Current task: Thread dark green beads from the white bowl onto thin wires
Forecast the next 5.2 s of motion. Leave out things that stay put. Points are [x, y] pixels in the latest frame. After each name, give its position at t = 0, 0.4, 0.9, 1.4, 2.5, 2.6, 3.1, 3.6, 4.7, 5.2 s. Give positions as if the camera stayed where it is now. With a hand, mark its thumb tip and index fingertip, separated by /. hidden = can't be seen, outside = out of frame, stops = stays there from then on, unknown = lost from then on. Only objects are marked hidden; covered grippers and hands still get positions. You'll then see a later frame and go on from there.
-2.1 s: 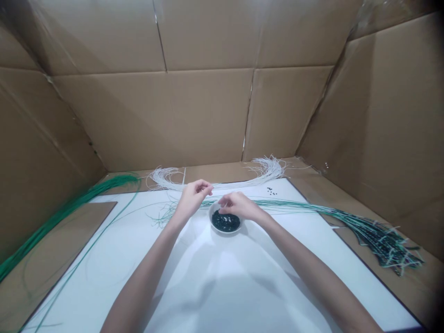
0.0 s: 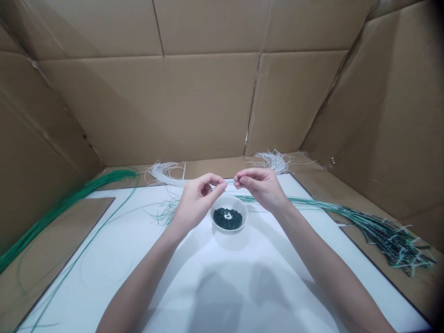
right hand: [241, 179]/[239, 178] [239, 182]/[238, 178] [239, 182]/[239, 179] [238, 183]/[238, 180] [237, 184]/[237, 179] [237, 183]/[236, 179] [236, 181]/[234, 178] [234, 181]/[233, 179] [233, 185]/[233, 185] [232, 187]/[233, 184]

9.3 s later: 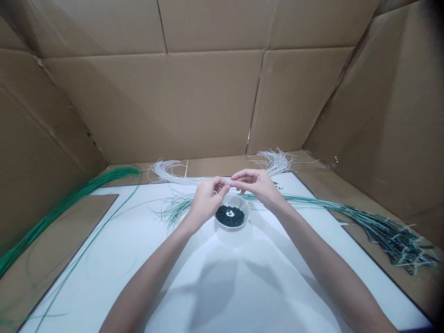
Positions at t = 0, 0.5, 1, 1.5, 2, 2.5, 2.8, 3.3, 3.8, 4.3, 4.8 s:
thin green wire: [230, 184] [229, 183] [224, 184] [214, 197] [214, 200] [217, 195] [217, 196] stops
dark green bead: [232, 181] [234, 181] [228, 185] [217, 196] [216, 200] [219, 195] [220, 197] stops
left hand: [228, 186]/[229, 189] [227, 186]/[228, 188] [222, 186]/[222, 190] [214, 197]/[214, 201] [213, 201]/[214, 205] [215, 197]/[215, 203] stops
right hand: [232, 185]/[233, 181] [236, 180]/[235, 180] [237, 179]/[231, 185] [234, 222]/[231, 223] [232, 205]/[226, 204] [236, 197]/[231, 193] [236, 198]/[233, 194] [237, 199]/[237, 195] stops

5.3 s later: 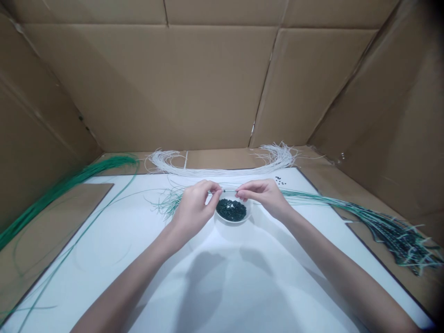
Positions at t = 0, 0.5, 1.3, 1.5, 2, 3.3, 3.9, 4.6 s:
right hand: [238, 195]/[238, 195] [238, 192]/[236, 196] [237, 197]/[236, 193] [236, 198]/[236, 193] [236, 198]/[235, 194] [236, 197]/[231, 195] [234, 208]/[227, 203] [233, 207]/[232, 215]

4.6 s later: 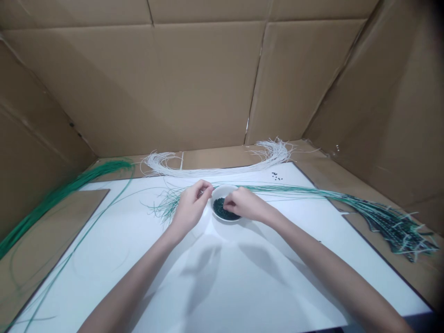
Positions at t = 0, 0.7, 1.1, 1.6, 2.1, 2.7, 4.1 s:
thin green wire: [213, 187] [222, 190] [223, 191] [221, 192] [222, 195] [222, 194] [220, 191]
dark green bead: hidden [234, 189] [232, 191] [230, 192] [228, 195] hidden [227, 195]
left hand: [211, 188]/[213, 193] [218, 193]/[221, 198] [219, 194]/[222, 200] [217, 197]/[221, 200] [219, 200]/[222, 204] [219, 199]/[223, 202] [216, 195]/[218, 189]
right hand: [230, 206]/[229, 214] [236, 191]/[233, 189] [235, 194]/[230, 191] [234, 194]/[229, 194] [233, 198]/[230, 199] unknown

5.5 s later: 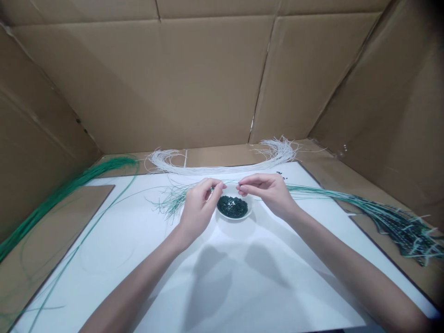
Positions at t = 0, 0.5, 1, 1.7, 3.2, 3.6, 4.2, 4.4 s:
thin green wire: [225, 185] [229, 188] [230, 189] stops
dark green bead: [239, 186] [241, 186] [241, 186] [241, 187] [239, 187] [239, 187] [235, 193] [233, 193]
left hand: [221, 186]/[224, 194] [227, 191]/[229, 199] [228, 193]/[230, 200] [226, 193]/[230, 198] [227, 195]/[232, 200] stops
right hand: [242, 190]/[240, 185] [243, 187]/[240, 183] [244, 191]/[241, 184] [243, 191]/[241, 186] [240, 193]/[238, 185] [240, 192]/[238, 186] [238, 195]/[235, 189] [235, 197]/[233, 187]

